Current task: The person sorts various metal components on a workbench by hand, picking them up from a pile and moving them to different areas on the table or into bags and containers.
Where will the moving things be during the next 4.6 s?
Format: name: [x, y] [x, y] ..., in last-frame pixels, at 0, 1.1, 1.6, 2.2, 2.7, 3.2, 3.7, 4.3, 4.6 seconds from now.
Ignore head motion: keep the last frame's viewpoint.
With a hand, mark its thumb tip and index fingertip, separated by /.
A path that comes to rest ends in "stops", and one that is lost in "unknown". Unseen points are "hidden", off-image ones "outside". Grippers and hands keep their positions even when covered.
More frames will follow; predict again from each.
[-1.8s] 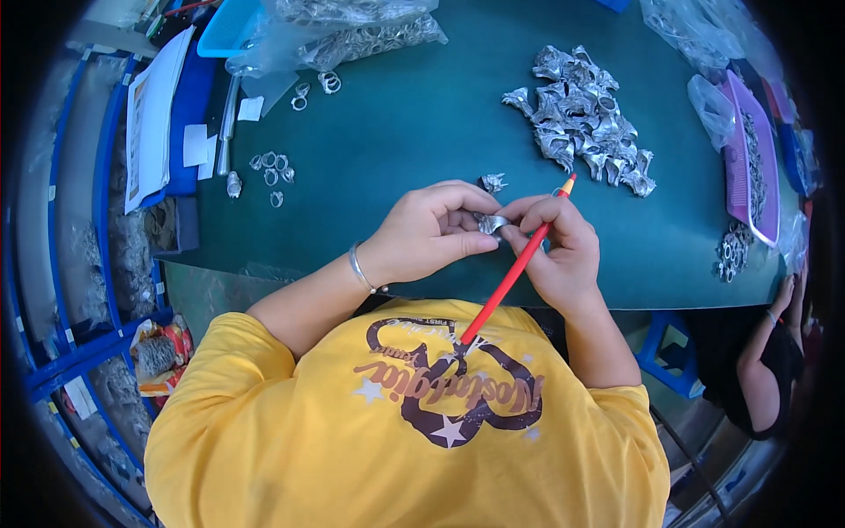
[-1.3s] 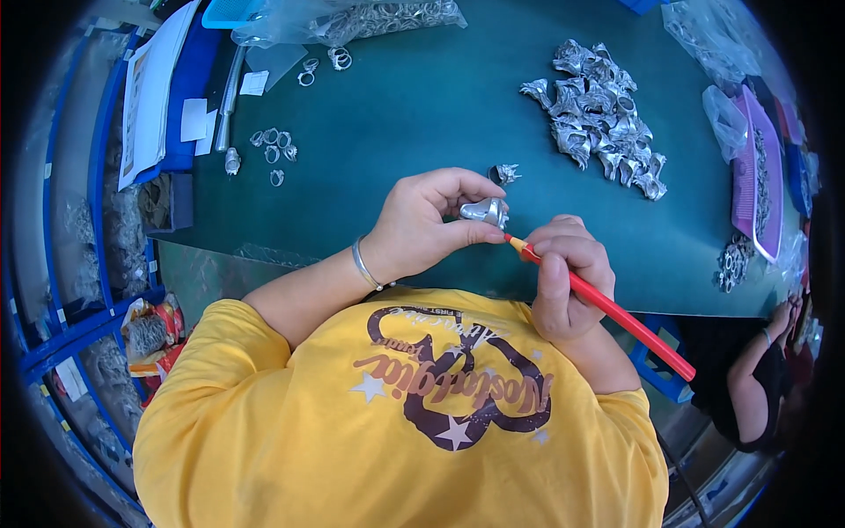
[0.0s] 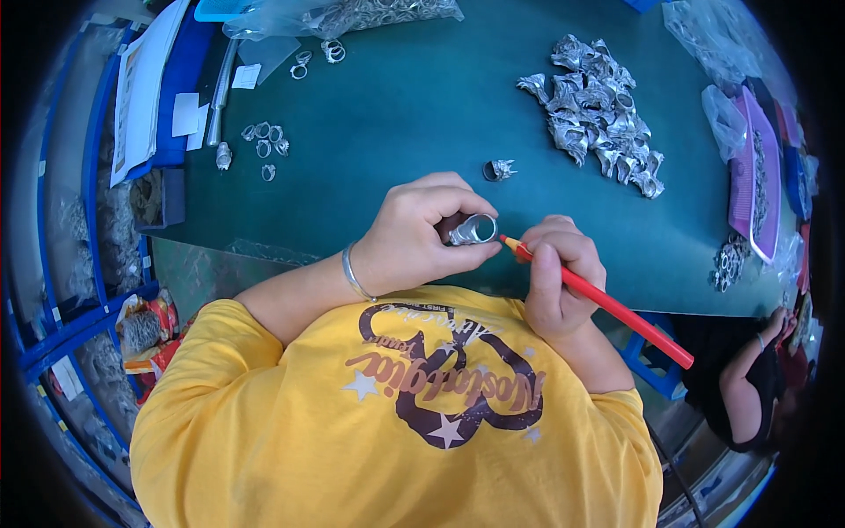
red pencil: [597, 298] [541, 270] [584, 277] [536, 231] [548, 218] [611, 235] [561, 270] [594, 312] [583, 309]
silver animal-head ring: [473, 230] [495, 202] hidden hidden hidden hidden hidden hidden hidden
silver animal-head ring: [498, 170] [498, 170] [498, 170] [498, 170] [512, 182] [493, 194] [495, 213] [500, 213] [501, 218]
left hand: [485, 247]/[490, 217] [494, 218]/[498, 180] unknown
right hand: [528, 246]/[534, 246] [513, 223]/[544, 217] [570, 218]/[591, 219] [525, 191]/[537, 177] [523, 171]/[543, 159] [583, 183]/[569, 148] [515, 220]/[536, 208] [542, 257]/[553, 257] [523, 254]/[536, 252]

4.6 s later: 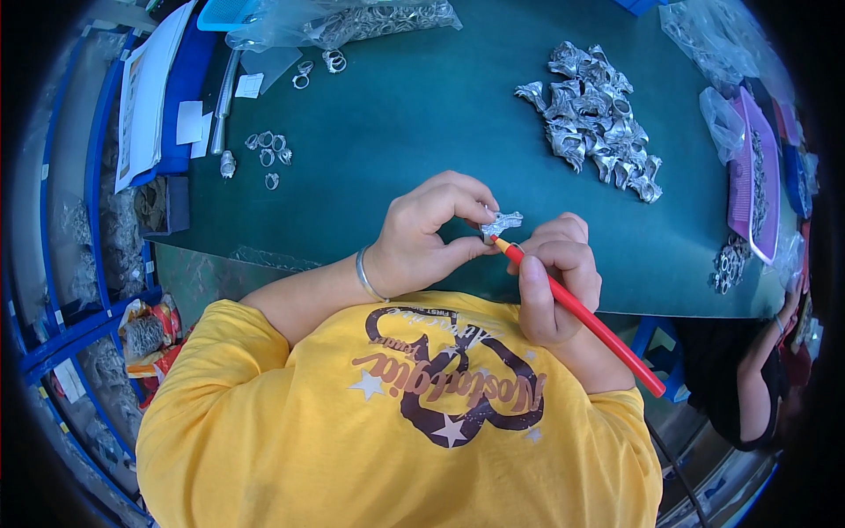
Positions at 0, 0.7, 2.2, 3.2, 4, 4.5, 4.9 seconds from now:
red pencil: [580, 313] [578, 313] [582, 265] [569, 283] [579, 273] [614, 307] [607, 304]
silver animal-head ring: [499, 224] [494, 225] [516, 236] hidden hidden hidden hidden
silver animal-head ring: hidden hidden hidden [542, 243] [502, 233] [498, 234] [494, 242]
left hand: [490, 246]/[489, 217] [488, 245]/[488, 219] [498, 230]/[502, 211] outside [502, 255]/[509, 223] [502, 256]/[505, 228] [501, 258]/[506, 238]
right hand: [520, 260]/[532, 258] [518, 256]/[528, 257] [528, 221]/[557, 194] [542, 249]/[555, 232] [522, 240]/[546, 211] [563, 262]/[566, 257] [537, 258]/[546, 261]

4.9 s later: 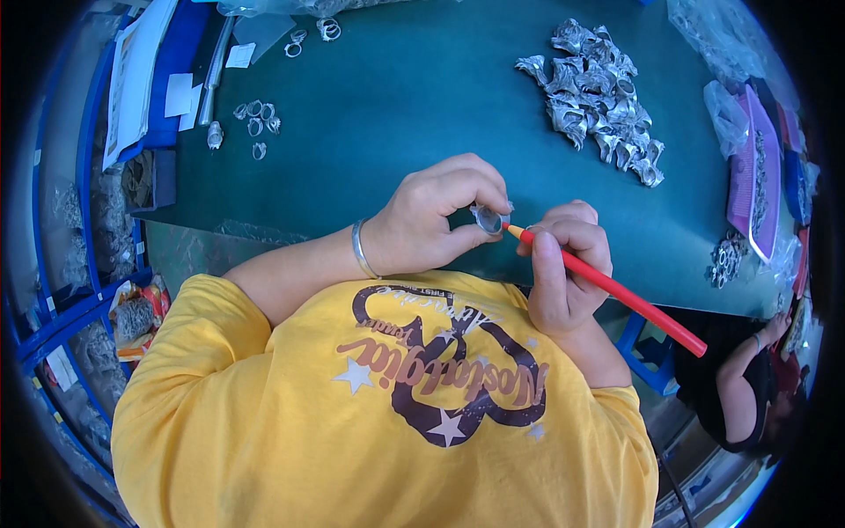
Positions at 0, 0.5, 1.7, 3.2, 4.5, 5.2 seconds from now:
red pencil: [607, 286] [593, 289] [578, 255] [604, 147] [590, 170] [582, 257]
silver animal-head ring: [488, 218] [488, 211] [512, 202] hidden hidden hidden
pile of silver rings: [594, 99] [594, 99] [594, 99] [565, 87] [510, 141] [492, 131]
left hand: [496, 234]/[502, 212] [491, 238]/[495, 198] [497, 226]/[486, 202] [537, 139]/[542, 52] [508, 106]/[510, 81] [513, 232]/[519, 196]
right hand: [535, 235]/[544, 238] [547, 229]/[553, 219] [532, 198]/[528, 198] [579, 108]/[591, 90] [582, 142]/[596, 124] [530, 211]/[562, 187]

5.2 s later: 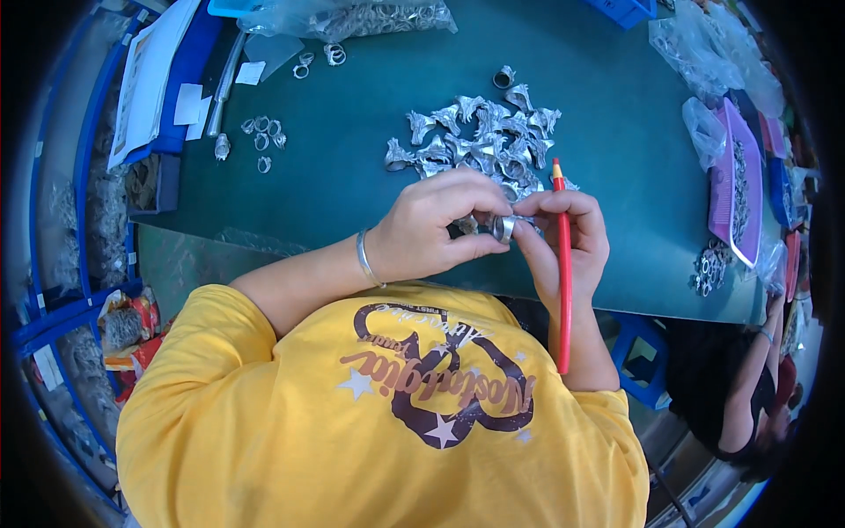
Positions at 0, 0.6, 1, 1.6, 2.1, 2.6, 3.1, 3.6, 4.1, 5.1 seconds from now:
red pencil: [564, 264] [598, 299] [598, 300] [551, 278] [560, 278] [571, 271] [569, 267] [565, 273] [568, 275] [520, 252]
silver animal-head ring: [504, 227] [491, 235] [485, 240] [486, 219] [500, 219] [496, 232] [493, 240] outside hidden hidden
left hand: [499, 244]/[504, 210] [485, 247]/[496, 221] [481, 253]/[490, 230] [476, 236]/[475, 204] [476, 238]/[485, 210] [484, 252]/[487, 203] [483, 260]/[496, 216] [412, 4]/outside outside [480, 227]/[483, 206]
right hand: [514, 224]/[543, 201] [544, 253]/[554, 257] [529, 247]/[540, 250] [497, 243]/[523, 216] [514, 231]/[533, 218] [523, 219]/[532, 217] [517, 215]/[522, 218] [528, 221]/[540, 222] [530, 222]/[544, 222] [487, 222]/[522, 203]

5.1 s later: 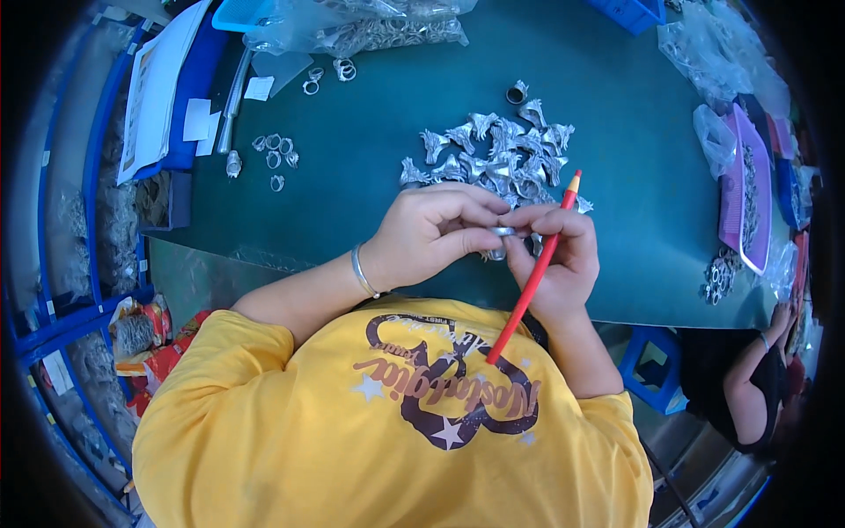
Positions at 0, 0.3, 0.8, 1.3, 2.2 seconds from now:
red pencil: [535, 271] [563, 268] [597, 303] [592, 300] [597, 295]
silver animal-head ring: [503, 231] [494, 227] [487, 231] [486, 238] [481, 234]
left hand: [496, 246]/[499, 225] [487, 252]/[495, 204] [487, 243]/[493, 218] [483, 247]/[493, 225] [486, 254]/[483, 220]
right hand: [502, 240]/[537, 223] [541, 221]/[547, 195] [546, 258]/[554, 257] [531, 253]/[537, 253] [553, 255]/[555, 254]

